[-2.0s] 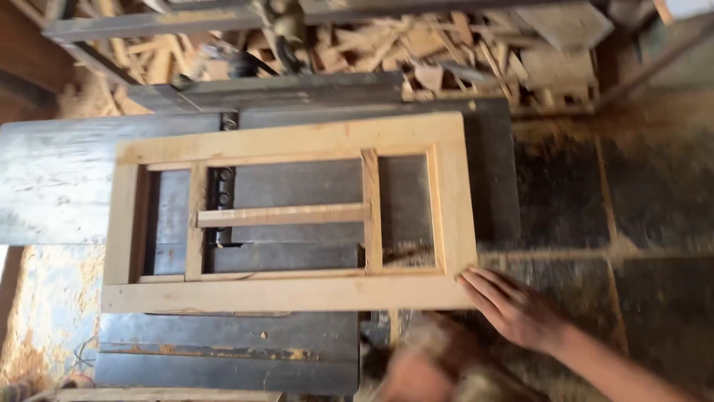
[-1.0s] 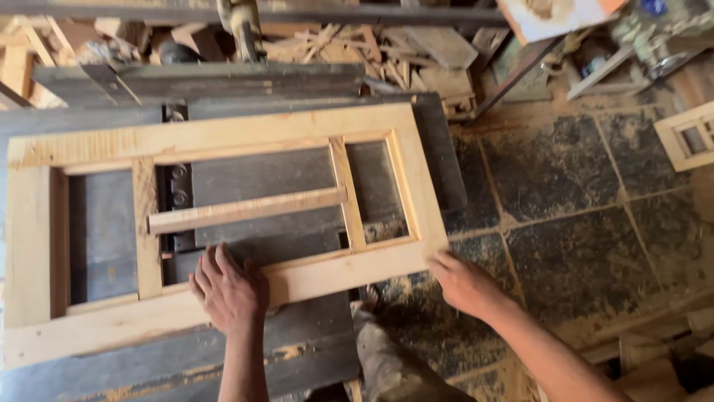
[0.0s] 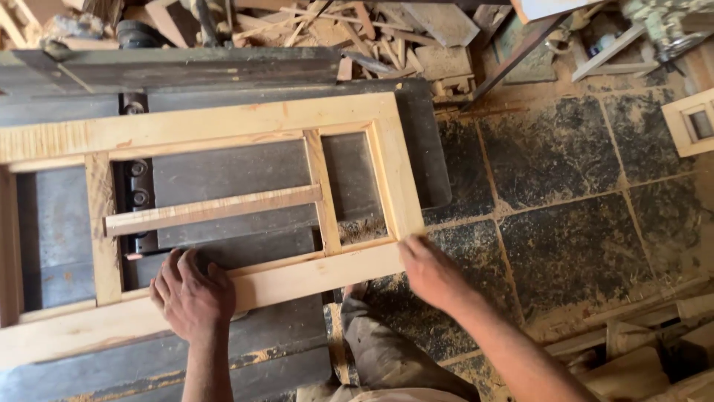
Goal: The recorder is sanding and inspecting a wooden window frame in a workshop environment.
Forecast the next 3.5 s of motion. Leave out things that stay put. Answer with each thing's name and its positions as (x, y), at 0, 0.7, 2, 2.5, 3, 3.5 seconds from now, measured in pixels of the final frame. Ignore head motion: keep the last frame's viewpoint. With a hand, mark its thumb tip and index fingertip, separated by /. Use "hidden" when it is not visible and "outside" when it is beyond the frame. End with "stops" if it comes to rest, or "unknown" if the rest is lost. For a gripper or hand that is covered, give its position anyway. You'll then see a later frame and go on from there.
wooden window frame: (206, 218) (203, 217) (203, 213) (202, 208) (231, 212) (243, 206)
piece of sandpaper: (412, 247) (415, 245) hidden (413, 266) (417, 186) (421, 141)
left hand: (212, 265)/(192, 250) (211, 263)/(191, 249) (214, 259)/(196, 246) (214, 256)/(195, 243) (213, 269)/(185, 257) (326, 250)/(284, 317)
right hand: (414, 263)/(405, 246) (440, 253)/(423, 245) (444, 236)/(427, 230) (436, 272)/(416, 266) (436, 190)/(419, 183) (442, 139)/(424, 140)

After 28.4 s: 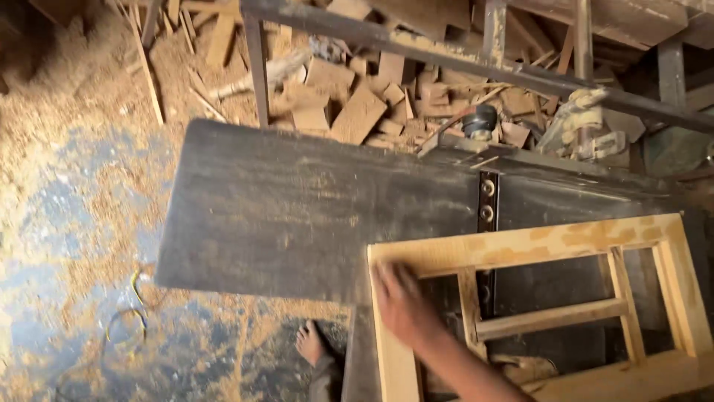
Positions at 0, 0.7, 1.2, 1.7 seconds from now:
piece of sandpaper: hidden hidden (456, 350) (481, 292)
right hand: (391, 311)/(384, 286) (401, 287)/(396, 268) (466, 375)/(450, 335) (494, 313)/(477, 280)

